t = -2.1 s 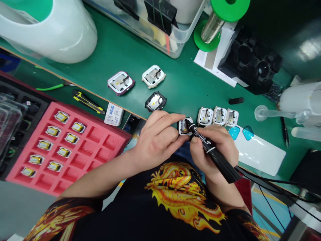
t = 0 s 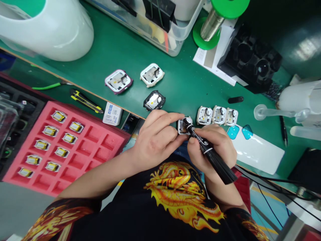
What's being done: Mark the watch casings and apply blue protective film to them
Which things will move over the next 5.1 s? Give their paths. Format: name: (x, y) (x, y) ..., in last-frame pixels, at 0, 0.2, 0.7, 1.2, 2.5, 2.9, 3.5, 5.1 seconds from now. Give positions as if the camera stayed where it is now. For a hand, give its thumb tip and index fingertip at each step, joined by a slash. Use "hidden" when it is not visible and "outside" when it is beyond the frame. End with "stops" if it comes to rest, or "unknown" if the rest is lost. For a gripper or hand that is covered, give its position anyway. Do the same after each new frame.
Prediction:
black marker pen: (209, 151) (209, 150) (210, 151) (211, 151) hidden hidden (239, 153) (234, 151)
white watch casing: (184, 126) (184, 126) (184, 126) (184, 126) (185, 126) (185, 127) (184, 125) (194, 95)
black watch casing: (154, 101) (154, 101) (154, 101) (154, 101) (154, 101) (154, 101) (154, 101) (175, 117)
left hand: (185, 135)/(173, 141) (185, 135)/(173, 142) (184, 135)/(173, 141) (185, 135)/(173, 142) (185, 136)/(174, 142) (185, 136)/(177, 142) (183, 133)/(179, 139) (169, 127)/(181, 122)

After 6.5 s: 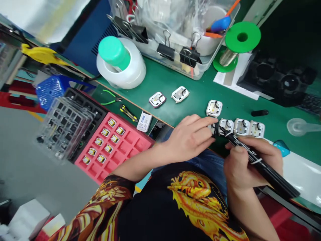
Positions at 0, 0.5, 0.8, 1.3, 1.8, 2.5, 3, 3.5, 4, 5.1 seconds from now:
black marker pen: (257, 163) (256, 160) (257, 163) (240, 161) (220, 148) (217, 147) (218, 147) (217, 147) stops
cream-white watch casing: (180, 94) (184, 113) (187, 124) (192, 127) stops
left hand: (215, 141)/(206, 141) (177, 106)/(195, 101) (188, 129)/(198, 121) (195, 134)/(200, 120) (196, 132)/(189, 128) (196, 132)/(182, 135) stops
right hand: (233, 144)/(240, 140) (232, 146)/(239, 140) (232, 145)/(238, 140) (214, 146)/(221, 139) (202, 136)/(205, 130) (200, 135)/(203, 129) (199, 136)/(203, 129) (200, 136)/(203, 130) stops

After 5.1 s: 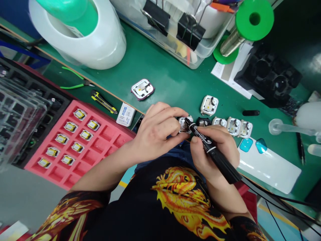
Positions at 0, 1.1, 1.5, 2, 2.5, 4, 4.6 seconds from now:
black marker pen: (213, 151) (213, 150) (211, 150) (212, 151) (213, 151) (213, 150) (232, 157)
right hand: (192, 136)/(197, 130) (193, 136)/(197, 130) (191, 136)/(197, 130) (192, 137)/(196, 131) (192, 137)/(197, 131) (193, 136)/(198, 131) (211, 141)/(220, 134)

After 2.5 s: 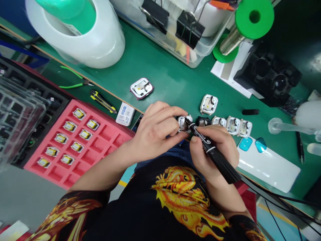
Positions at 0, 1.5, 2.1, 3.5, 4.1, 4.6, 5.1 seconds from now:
black marker pen: (212, 150) (213, 150) (231, 156) (231, 157) (232, 158) (238, 155) hidden
cream-white watch casing: (185, 124) (184, 123) (183, 124) (193, 98) stops
purple-rimmed watch casing: (142, 88) (142, 88) (142, 88) (137, 99) (183, 122) stops
left hand: (187, 131)/(171, 136) (188, 132)/(171, 136) (184, 133)/(171, 137) (145, 107)/(155, 98) (185, 124)/(192, 122) (180, 134)/(197, 127) (187, 131)/(192, 119)
right hand: (192, 136)/(197, 131) (193, 136)/(197, 130) (211, 140)/(220, 133) (211, 140)/(219, 134) (210, 141)/(220, 134) (217, 140)/(223, 131) unknown

